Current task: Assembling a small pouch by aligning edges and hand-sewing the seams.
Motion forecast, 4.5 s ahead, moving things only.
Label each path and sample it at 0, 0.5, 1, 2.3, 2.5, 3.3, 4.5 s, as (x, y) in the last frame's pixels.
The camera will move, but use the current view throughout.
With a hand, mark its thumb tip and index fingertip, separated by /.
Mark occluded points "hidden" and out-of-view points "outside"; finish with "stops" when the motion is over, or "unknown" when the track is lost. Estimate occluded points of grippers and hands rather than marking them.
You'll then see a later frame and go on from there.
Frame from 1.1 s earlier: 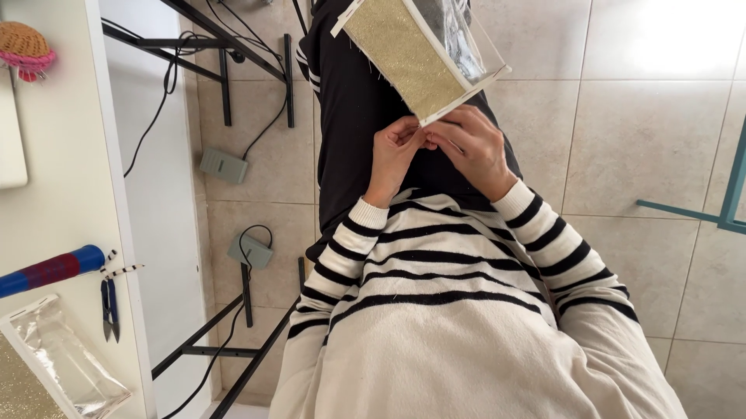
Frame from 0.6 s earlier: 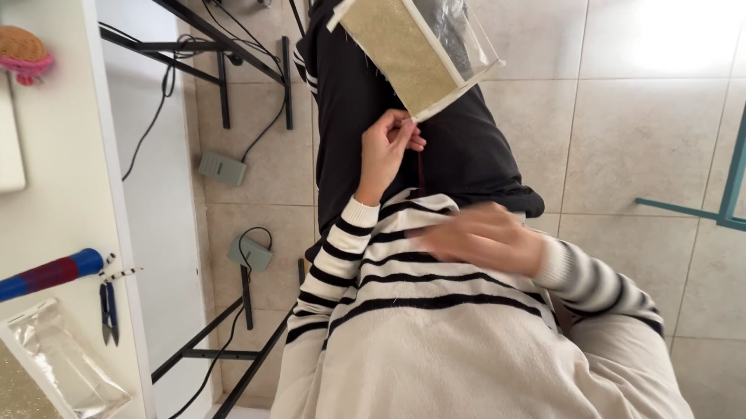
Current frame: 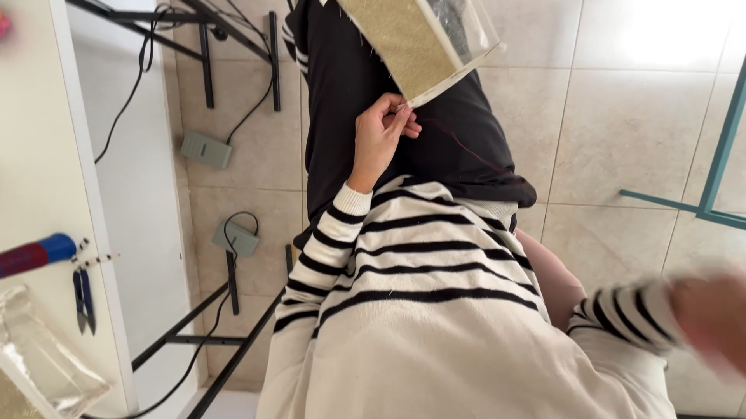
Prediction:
needle with dark red thread: (472, 151) hidden hidden hidden hidden hidden (309, 152)
left hand: (408, 104)/(412, 107) (401, 115)/(401, 109) (400, 114)/(404, 113) (399, 112)/(404, 112) (399, 114)/(406, 114) (411, 116)/(416, 114) (275, 181)/(280, 171)
right hand: (591, 236)/(567, 241) (423, 104)/(415, 111) (427, 96)/(420, 103) (423, 98)/(421, 103) (424, 97)/(421, 102) (421, 106)/(420, 110) (444, 95)/(441, 90)

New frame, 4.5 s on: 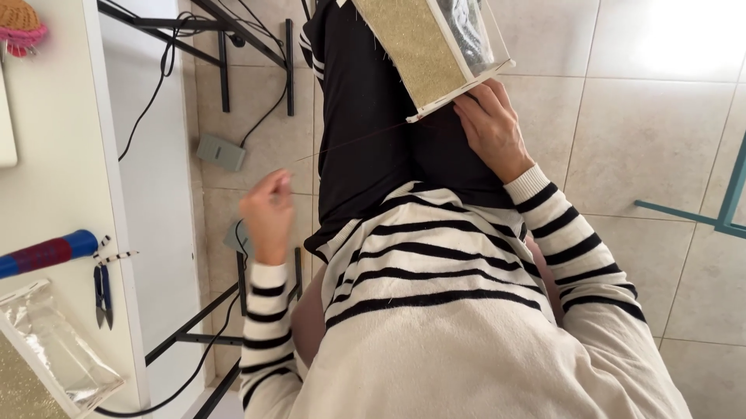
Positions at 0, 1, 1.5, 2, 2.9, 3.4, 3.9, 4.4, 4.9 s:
gold glitter and clear plastic pouch: (431, 47) (425, 35) (422, 35) (423, 33) (423, 33) (423, 33) (423, 33) (423, 33) (422, 2)
blue thread snips: (103, 296) (103, 296) (103, 296) (103, 296) (377, 184) (411, 157) (418, 157) (426, 158) hidden
needle with dark red thread: (321, 152) (385, 127) (401, 123) (394, 124) (382, 125) (389, 130) (349, 174) hidden hidden
left hand: (286, 180)/(291, 170) (370, 157)/(362, 126) (385, 132)/(395, 132) (387, 131)/(391, 133) (377, 137)/(380, 130) (379, 139)/(386, 140) (458, 216)/(469, 222) (390, 118)/(391, 105) (433, 27)/outside
right hand: (456, 100)/(453, 95) (456, 107)/(446, 94) (450, 115)/(439, 98) (290, 192)/(252, 159) (381, 186)/(372, 181) (408, 143)/(397, 159) (418, 188)/(409, 163) (445, 188)/(440, 176) (467, 35)/outside

